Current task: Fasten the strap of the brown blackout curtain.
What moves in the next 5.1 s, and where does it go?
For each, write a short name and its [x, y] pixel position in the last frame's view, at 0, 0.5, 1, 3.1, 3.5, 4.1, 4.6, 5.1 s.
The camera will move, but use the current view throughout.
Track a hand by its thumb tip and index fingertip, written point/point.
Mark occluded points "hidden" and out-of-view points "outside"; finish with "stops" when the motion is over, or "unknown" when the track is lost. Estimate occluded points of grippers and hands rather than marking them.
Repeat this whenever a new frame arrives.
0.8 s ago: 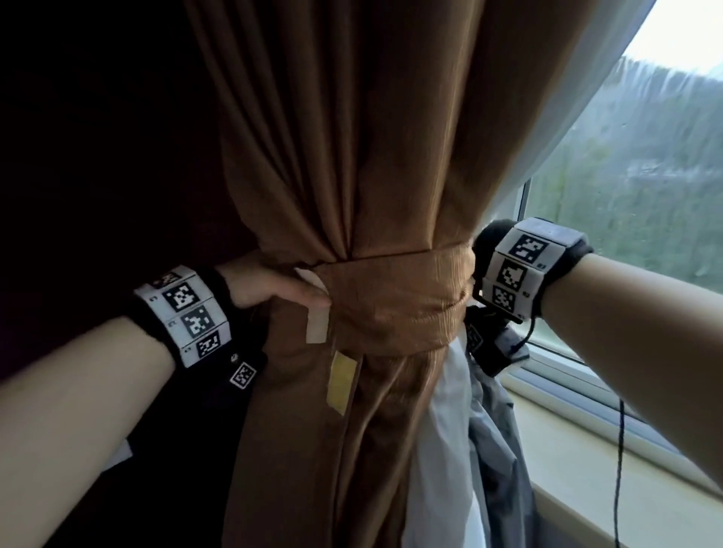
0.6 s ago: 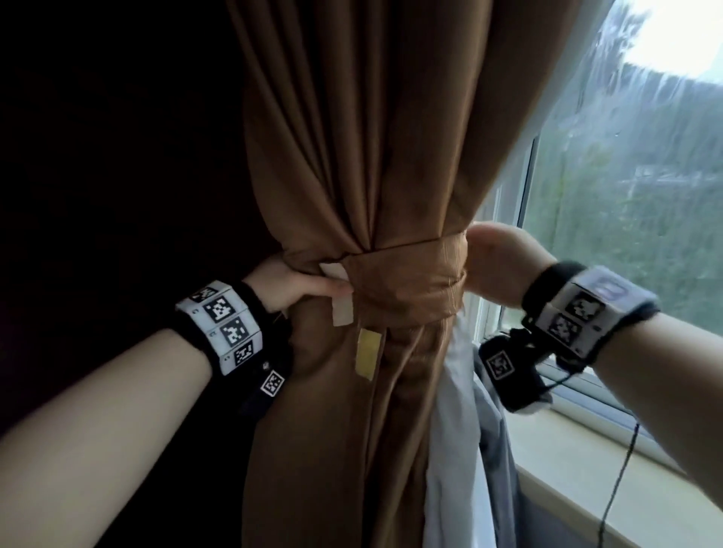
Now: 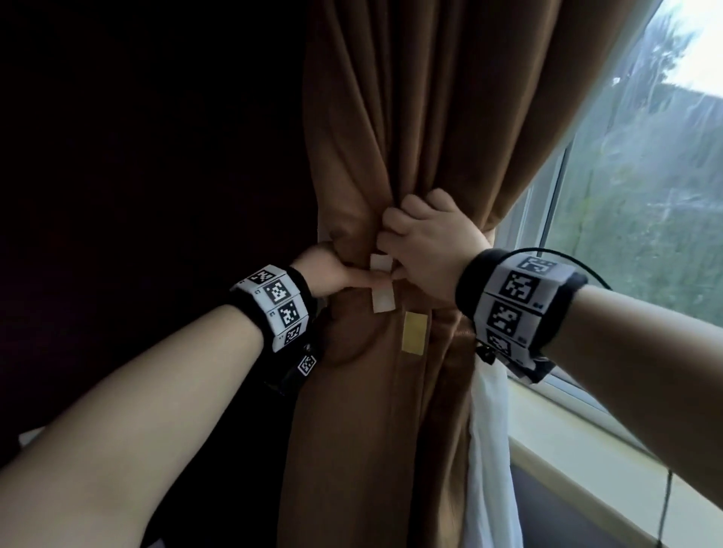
brown curtain tieback strap: [409, 292] [416, 288] [401, 271] hidden [395, 267] [416, 279] [422, 276] [413, 277]
brown blackout curtain: [401, 209] [412, 191] [410, 187] hidden [410, 182] [423, 191] [425, 203] [417, 200]
left hand: [390, 280]/[380, 257] [381, 289]/[380, 266] [352, 239]/[332, 220] unknown
right hand: [404, 283]/[410, 277] [374, 258]/[364, 250] [371, 233]/[379, 228] unknown

